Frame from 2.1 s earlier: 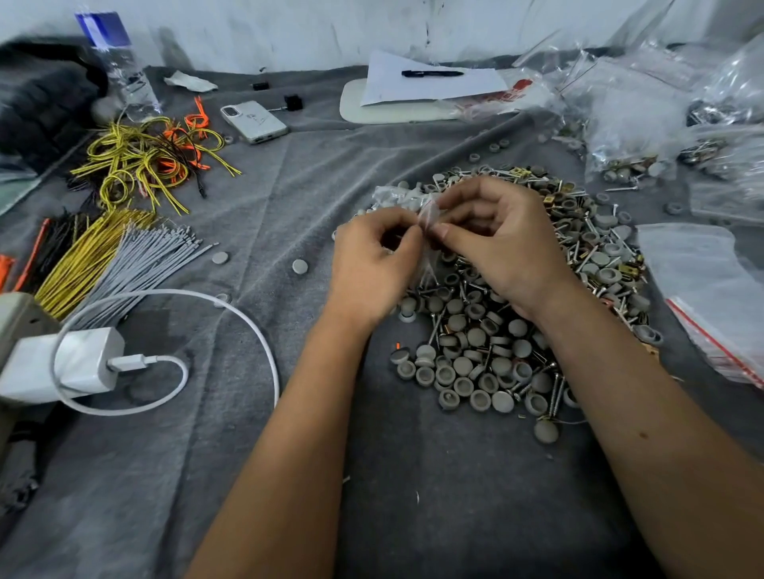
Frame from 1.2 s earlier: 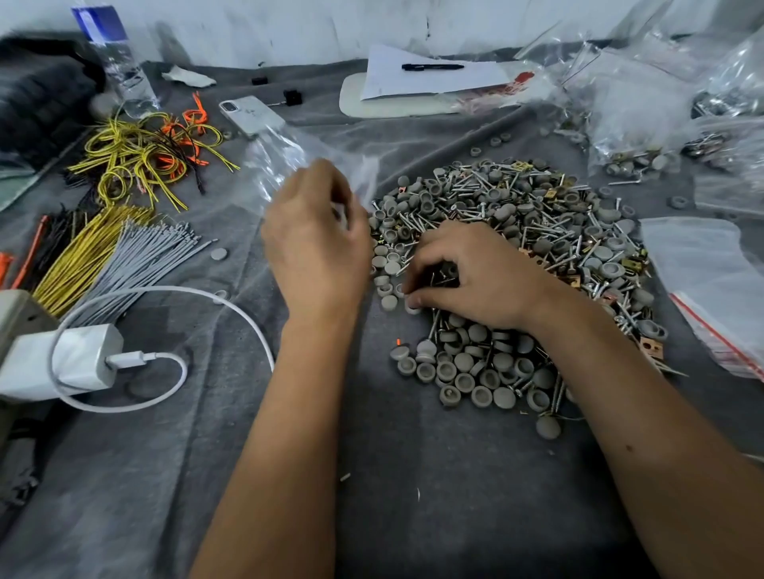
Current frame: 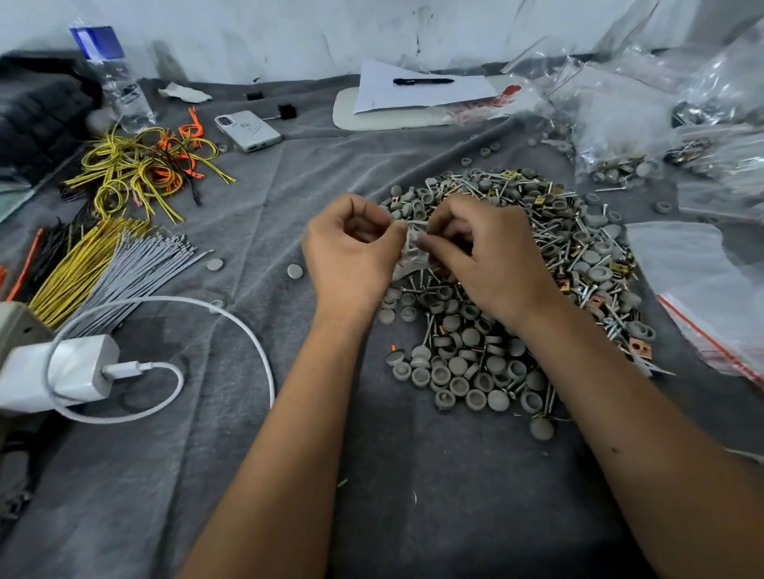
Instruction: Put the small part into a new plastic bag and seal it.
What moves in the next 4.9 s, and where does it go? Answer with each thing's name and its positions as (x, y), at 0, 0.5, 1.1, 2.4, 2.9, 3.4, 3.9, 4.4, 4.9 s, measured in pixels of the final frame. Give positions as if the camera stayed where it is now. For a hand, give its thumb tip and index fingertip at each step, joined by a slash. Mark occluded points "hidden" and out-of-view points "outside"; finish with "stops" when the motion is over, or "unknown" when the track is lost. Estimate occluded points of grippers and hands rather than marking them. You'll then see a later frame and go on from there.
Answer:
small clear plastic bag: (406, 251) (401, 233) (388, 234) (410, 241) (382, 220) (379, 227) (409, 253) (383, 223) (371, 216)
left hand: (402, 226)/(389, 225) (387, 223)/(376, 225) (373, 221)/(363, 223) (405, 224)/(393, 225) (361, 214)/(349, 216) (369, 224)/(361, 223) (404, 231)/(394, 230) (361, 214)/(347, 217) (351, 211)/(341, 216)
right hand: (418, 237)/(431, 231) (429, 228)/(430, 213) (391, 299)/(390, 296) (420, 252)/(412, 242) (423, 235)/(423, 222) (402, 279)/(401, 264) (422, 248)/(418, 227) (426, 229)/(431, 220) (392, 296)/(380, 273)

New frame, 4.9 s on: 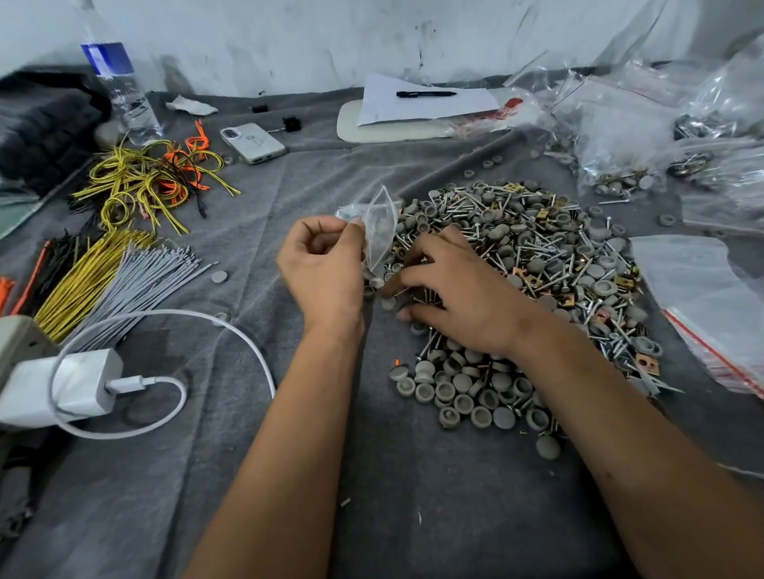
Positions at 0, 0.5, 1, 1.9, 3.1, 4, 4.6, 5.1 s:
small clear plastic bag: (375, 229) (395, 236) (422, 248) (392, 240) (392, 238) (413, 244) (426, 252) (419, 247)
left hand: (355, 225)/(345, 230) (382, 239)/(373, 236) (412, 245)/(402, 244) (376, 236)/(366, 235) (376, 229)/(363, 231) (397, 240)/(388, 237) (413, 245)/(405, 242) (410, 236)/(398, 235)
right hand: (396, 310)/(383, 286) (417, 261)/(419, 246) (429, 256)/(429, 244) (409, 324)/(411, 305) (409, 292)/(416, 279) (448, 230)/(454, 217) (455, 213)/(461, 204) (427, 245)/(433, 234)

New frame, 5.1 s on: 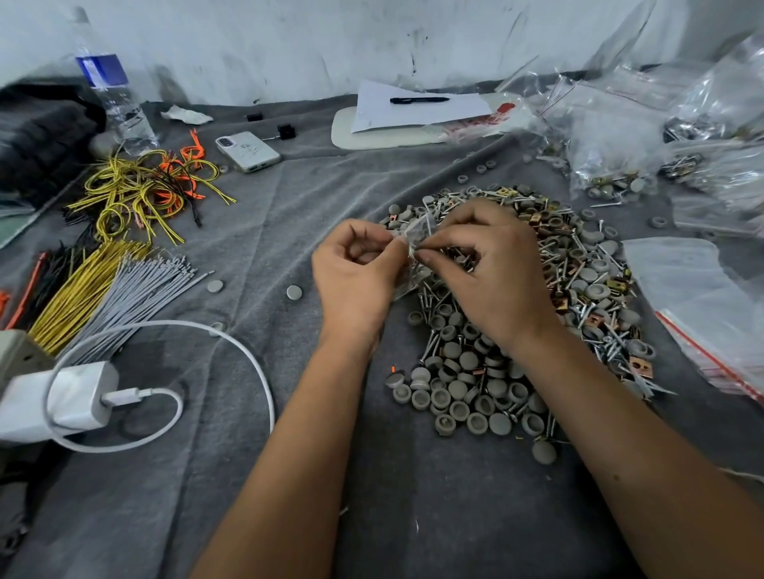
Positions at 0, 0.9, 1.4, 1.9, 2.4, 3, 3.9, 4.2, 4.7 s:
small clear plastic bag: (413, 253) (408, 251) (422, 256) (397, 245) (395, 245) (391, 241) (417, 255) (402, 247) (388, 246)
gray hollow plastic cap: (415, 319) (415, 319) (415, 319) (415, 319) (394, 336) (391, 342) stops
left hand: (404, 243)/(392, 242) (393, 246)/(383, 242) (408, 250)/(398, 248) (378, 235)/(366, 237) (379, 235)/(367, 236) (373, 237)/(362, 238) (405, 249)/(396, 245) (386, 236)/(373, 236) (370, 234)/(358, 237)
right hand: (421, 251)/(427, 241) (438, 276)/(444, 269) (440, 238)/(443, 230) (422, 252)/(428, 240) (396, 314)/(412, 299) (387, 318)/(394, 320) (421, 257)/(426, 243) (428, 243)/(429, 232) (389, 320)/(400, 312)

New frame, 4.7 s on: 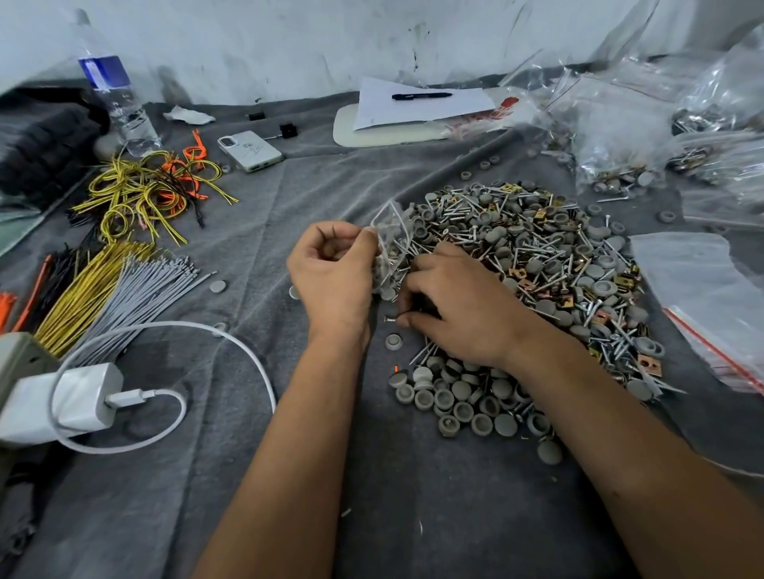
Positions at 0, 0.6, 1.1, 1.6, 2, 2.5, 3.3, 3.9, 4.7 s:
small clear plastic bag: (390, 245) (411, 250) (411, 252) (388, 244) (390, 245) (390, 245) (412, 255) (384, 238) (278, 209)
thin silver screw: (395, 320) (428, 246) hidden hidden hidden hidden hidden hidden hidden
left hand: (372, 233)/(359, 235) (398, 242)/(388, 239) (400, 241)/(388, 239) (367, 235)/(357, 234) (368, 235)/(359, 235) (371, 233)/(360, 233) (404, 244)/(393, 239) (371, 231)/(359, 236) (264, 184)/(262, 179)
right hand: (391, 319)/(403, 311) (439, 234)/(440, 226) (419, 256)/(418, 244) (398, 301)/(430, 280) (421, 292)/(427, 277) (433, 235)/(435, 237) (425, 239)/(426, 226) (473, 215)/(474, 203) (456, 260)/(450, 251)

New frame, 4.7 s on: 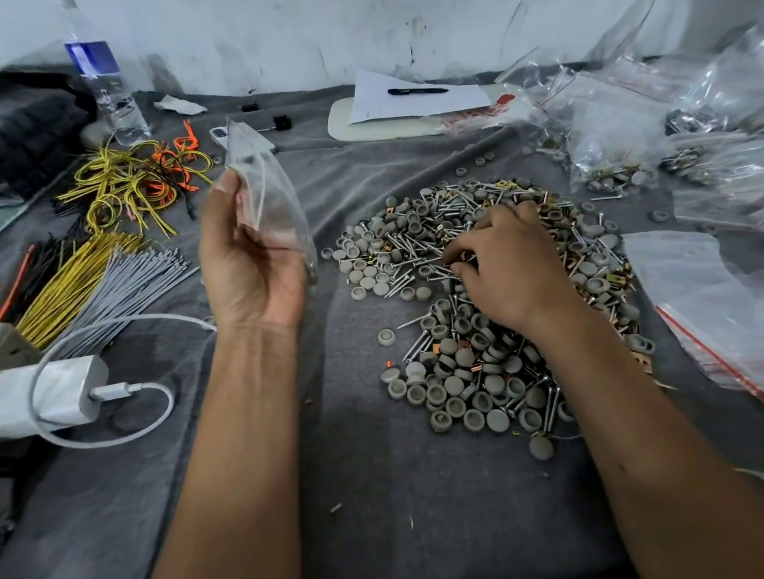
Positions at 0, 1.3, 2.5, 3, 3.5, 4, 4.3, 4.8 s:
small clear plastic bag: (270, 201) (411, 257) (408, 250) (410, 259) (410, 249) (405, 254) stops
left hand: (255, 174)/(253, 169) (408, 245)/(396, 244) (404, 240)/(392, 240) (410, 244)/(400, 242) (406, 239)/(394, 239) (398, 242)/(404, 219) (399, 248)/(416, 234) (413, 251)/(418, 243)
right hand: (450, 256)/(444, 247) (457, 217)/(458, 209) (455, 256)/(470, 245) (426, 241)/(432, 228) (459, 222)/(468, 213) (441, 261)/(449, 247) (452, 244)/(451, 236) (437, 242)/(434, 229)

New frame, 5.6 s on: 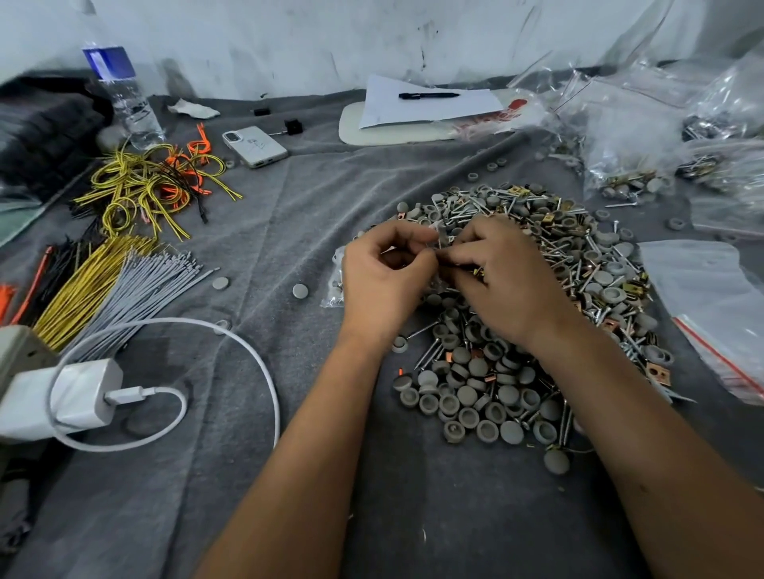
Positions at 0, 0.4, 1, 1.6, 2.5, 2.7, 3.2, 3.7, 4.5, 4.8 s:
small clear plastic bag: (418, 263) (420, 255) (419, 256) (417, 255) (416, 255) (417, 255) (345, 272) (411, 251) (405, 234) (412, 238)
left hand: (424, 259)/(433, 241) (414, 253)/(424, 236) (413, 252)/(421, 235) (411, 251)/(418, 233) (410, 252)/(418, 234) (411, 253)/(419, 235) (424, 258)/(436, 238) (417, 255)/(426, 236) (390, 237)/(396, 218) (401, 236)/(403, 218)
right hand: (441, 264)/(428, 256) (468, 253)/(479, 252) (457, 274)/(470, 264) (453, 280)/(460, 260) (432, 291)/(450, 285) (435, 281)/(451, 280) (449, 255)/(443, 243) (453, 256)/(437, 244) (463, 261)/(468, 244) (453, 272)/(464, 252)

